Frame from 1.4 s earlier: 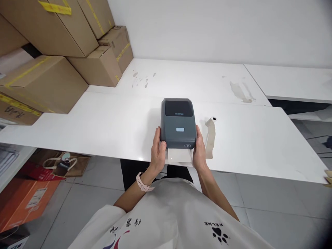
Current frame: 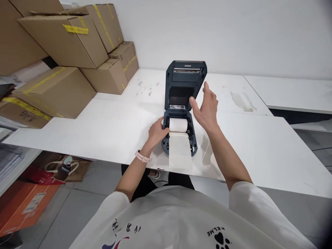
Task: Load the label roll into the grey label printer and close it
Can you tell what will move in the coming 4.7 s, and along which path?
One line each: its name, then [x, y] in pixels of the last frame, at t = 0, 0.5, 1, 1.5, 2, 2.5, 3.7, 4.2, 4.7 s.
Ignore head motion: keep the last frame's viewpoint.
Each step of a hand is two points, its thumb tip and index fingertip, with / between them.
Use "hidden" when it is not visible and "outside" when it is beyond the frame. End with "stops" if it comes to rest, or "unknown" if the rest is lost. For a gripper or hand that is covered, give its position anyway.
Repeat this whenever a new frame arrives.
grey label printer: [179, 113] [179, 113] [180, 113] [180, 113] [180, 113] [179, 114] [180, 116] [179, 130] [180, 130]
large white label roll: [178, 125] [178, 125] [209, 105] [204, 111] stops
small white label roll: [215, 129] [215, 129] [215, 129] [215, 129] [177, 123] [178, 129] stops
left hand: [167, 129]/[165, 117] [165, 130]/[166, 120] [165, 130]/[166, 119] [166, 130]/[166, 119] [166, 130]/[166, 119] [171, 128]/[167, 117] [176, 150]/[160, 132] [175, 140]/[165, 129] [175, 159]/[176, 169]
right hand: [193, 99]/[200, 84] [177, 133]/[169, 121] [204, 111]/[207, 97] [215, 129]/[212, 121] [176, 126]/[171, 119] [176, 156]/[173, 142] [232, 71]/[199, 76] [189, 139]/[186, 132] [191, 140]/[185, 134]

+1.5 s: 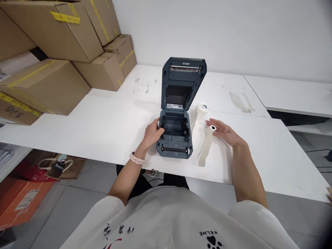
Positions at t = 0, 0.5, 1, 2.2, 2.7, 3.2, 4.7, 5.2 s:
grey label printer: [176, 112] [177, 112] [175, 114] [176, 116] [175, 131] [175, 130] [177, 113] [176, 111]
small white label roll: [212, 129] [173, 123] [174, 128] [174, 128] [174, 128] [174, 128] [174, 128] [173, 131]
left hand: [161, 130]/[162, 118] [161, 130]/[162, 118] [167, 128]/[163, 116] [171, 152]/[156, 132] [170, 141]/[161, 129] [170, 161]/[170, 170] [167, 128]/[162, 116] [160, 130]/[159, 115]
right hand: [212, 130]/[209, 121] [172, 126]/[168, 118] [171, 158]/[168, 143] [232, 69]/[197, 75] [185, 141]/[182, 134] [186, 141]/[181, 135] [194, 85]/[196, 70] [173, 133]/[165, 129]

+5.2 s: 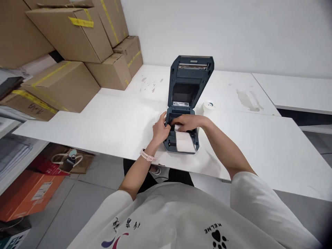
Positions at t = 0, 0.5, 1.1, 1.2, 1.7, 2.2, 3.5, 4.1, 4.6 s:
grey label printer: [183, 109] [183, 109] [183, 109] [183, 109] [183, 106] [181, 109] [184, 127] stops
large white label roll: [208, 108] [208, 108] [211, 107] [212, 105] [181, 119] [181, 123] stops
small white label roll: [179, 128] [217, 128] stops
left hand: [167, 126]/[166, 112] [168, 126]/[167, 112] [167, 126]/[167, 112] [167, 126]/[167, 112] [167, 127]/[167, 112] [169, 125]/[167, 113] [164, 128]/[158, 120] [171, 139]/[164, 131] [177, 154]/[173, 165]
right hand: [180, 130]/[171, 126] [215, 133]/[215, 123] [207, 109]/[206, 104] [213, 104]/[207, 102] [177, 128]/[176, 119] [177, 146]/[170, 135] [196, 128]/[189, 120] [194, 134]/[190, 124] [190, 139]/[186, 134]

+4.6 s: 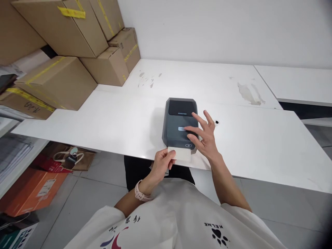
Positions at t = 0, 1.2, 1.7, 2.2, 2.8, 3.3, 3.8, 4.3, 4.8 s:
grey label printer: [181, 123] [182, 122] [182, 105] [183, 102] [182, 104] stops
large white label roll: [180, 118] [180, 118] [180, 118] [179, 118] [214, 95] [209, 103] [206, 103] stops
small white label roll: [216, 123] [216, 123] [216, 123] [216, 123] [216, 123] [216, 123] [214, 109] [180, 121] [179, 120]
left hand: [176, 150]/[172, 161] [159, 136]/[162, 124] [166, 119]/[164, 107] [166, 122]/[168, 113] [166, 122]/[168, 113] [167, 122]/[169, 113] [167, 122]/[168, 113] [168, 121]/[167, 111] [174, 120]/[169, 110]
right hand: [189, 134]/[185, 129] [197, 143]/[202, 124] [198, 71]/[227, 39] [176, 114]/[175, 106] [208, 106]/[206, 85] [213, 109]/[214, 97] [205, 119]/[197, 110] [178, 125]/[173, 121] [177, 147]/[173, 139]

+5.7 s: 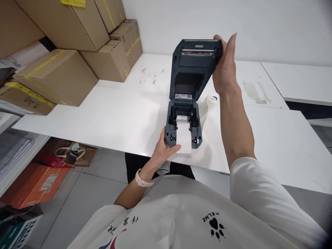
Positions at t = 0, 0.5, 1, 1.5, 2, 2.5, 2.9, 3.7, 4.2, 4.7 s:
grey label printer: [185, 102] [185, 121] [184, 121] [185, 121] [188, 117] [184, 102] stops
large white label roll: [212, 102] [212, 102] [212, 102] [212, 102] [212, 102] [212, 102] [212, 102] [212, 102] [218, 100] [183, 112]
small white label roll: [182, 118] [182, 118] [182, 118] [182, 118] [182, 118] [182, 118] [182, 118] [221, 118] stops
left hand: [180, 144]/[165, 125] [176, 126]/[166, 115] [170, 142]/[168, 140] [182, 150]/[182, 160] [155, 124]/[161, 127] [175, 119]/[170, 105] [169, 121]/[168, 102] stops
right hand: [236, 40]/[217, 36] [197, 133]/[191, 121] [196, 133]/[191, 127] [188, 134]/[183, 128] [203, 133]/[215, 105] [219, 38]/[234, 4] [182, 118]/[178, 117] [222, 120]/[221, 110] [210, 96]/[208, 94] [179, 121]/[177, 111]

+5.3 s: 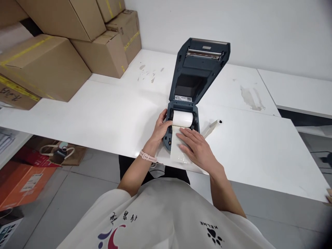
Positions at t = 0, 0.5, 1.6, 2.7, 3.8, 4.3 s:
grey label printer: [184, 104] [184, 105] [187, 108] [185, 125] [186, 126] [191, 117]
left hand: [172, 121]/[168, 108] [173, 121]/[168, 109] [172, 143]/[162, 128] [171, 149]/[169, 156] [166, 145]/[164, 129] [162, 121]/[167, 111]
right hand: [180, 147]/[174, 135] [182, 145]/[177, 136] [256, 50]/[219, 54] [197, 142]/[190, 131] [204, 148]/[206, 132] [218, 126]/[228, 99]

